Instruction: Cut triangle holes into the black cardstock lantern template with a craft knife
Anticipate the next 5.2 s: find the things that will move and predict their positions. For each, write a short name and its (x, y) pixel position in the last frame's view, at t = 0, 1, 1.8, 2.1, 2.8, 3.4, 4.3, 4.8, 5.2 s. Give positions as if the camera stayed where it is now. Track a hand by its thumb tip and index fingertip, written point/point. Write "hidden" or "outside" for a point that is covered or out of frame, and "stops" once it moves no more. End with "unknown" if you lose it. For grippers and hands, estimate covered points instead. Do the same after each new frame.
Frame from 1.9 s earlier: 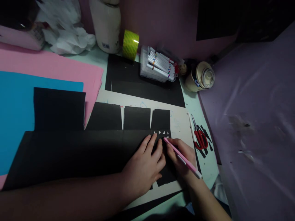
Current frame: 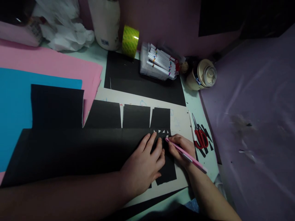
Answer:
pink craft knife: (186, 155) (183, 156) (189, 154) (189, 150) (186, 147) (183, 148) (187, 153) stops
left hand: (162, 174)/(164, 150) (162, 174)/(164, 151) (162, 175)/(164, 151) (162, 175)/(164, 151) (160, 172)/(164, 150) (165, 166)/(165, 149) stops
right hand: (170, 144)/(168, 143) (167, 144)/(165, 144) (172, 144)/(170, 143) (171, 143)/(169, 141) (170, 141)/(167, 140) (169, 146)/(167, 142) (171, 150)/(172, 150) (174, 149)/(173, 147) (171, 148)/(170, 145)

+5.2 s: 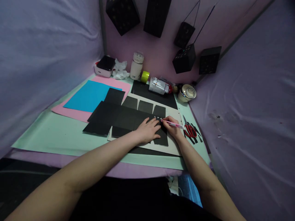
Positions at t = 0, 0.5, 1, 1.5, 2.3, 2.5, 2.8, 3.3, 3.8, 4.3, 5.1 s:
pink craft knife: (173, 124) (171, 126) (172, 127) (173, 127) (173, 127) (173, 127) (171, 126) (171, 127) (173, 128) (171, 126) (164, 127)

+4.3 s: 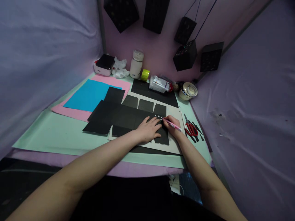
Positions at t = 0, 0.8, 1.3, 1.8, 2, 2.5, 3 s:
pink craft knife: (172, 125) (165, 125) stops
right hand: (164, 120)/(164, 121) (163, 119)/(162, 116) (163, 119)/(162, 117) (163, 119)/(162, 117) (163, 119)/(162, 116) (163, 120)/(163, 115) (164, 119)/(165, 115)

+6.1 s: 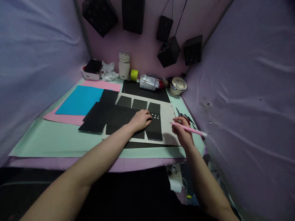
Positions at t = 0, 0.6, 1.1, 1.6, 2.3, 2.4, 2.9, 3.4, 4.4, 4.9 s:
pink craft knife: (189, 129) (173, 120) (170, 121) (168, 120) (168, 121) (169, 120) (169, 120) (187, 114) (161, 118) (170, 118)
left hand: (151, 120)/(152, 120) (154, 118)/(155, 117) (155, 116)/(155, 118) (153, 115)/(153, 116) (155, 116)/(154, 118) (155, 116)/(154, 118) (153, 113)/(154, 114) (189, 170)/(185, 170) (159, 112)/(159, 115) (160, 122)/(158, 115)
right hand: (174, 124)/(172, 121) (166, 119)/(165, 118) (166, 119)/(165, 119) (164, 119)/(164, 120) (164, 120)/(164, 120) (164, 119)/(164, 120) (165, 118)/(165, 118) (182, 111)/(180, 111) (164, 122)/(160, 119) (169, 122)/(169, 121)

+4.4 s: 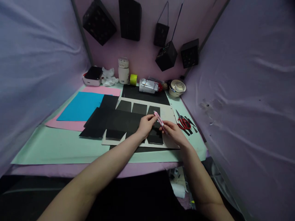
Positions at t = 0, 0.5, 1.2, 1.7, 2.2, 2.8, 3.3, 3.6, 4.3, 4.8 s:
pink craft knife: (160, 121) (170, 121) (164, 130) (164, 130) (164, 129) (165, 130) (166, 132) (166, 129) (160, 121) (153, 121)
left hand: (159, 116)/(158, 119) (160, 125)/(158, 118) (152, 125)/(153, 124) (151, 125)/(153, 124) (153, 126)/(154, 126) (152, 123)/(153, 125) (151, 122)/(153, 122) (150, 123)/(153, 122) (149, 124)/(151, 120) (155, 146)/(156, 136)
right hand: (163, 125)/(159, 122) (169, 125)/(169, 124) (170, 133)/(167, 129) (169, 133)/(165, 129) (169, 133)/(167, 129) (170, 134)/(167, 130) (169, 135)/(167, 130) (170, 132)/(167, 129) (159, 126)/(159, 126) (154, 124)/(155, 126)

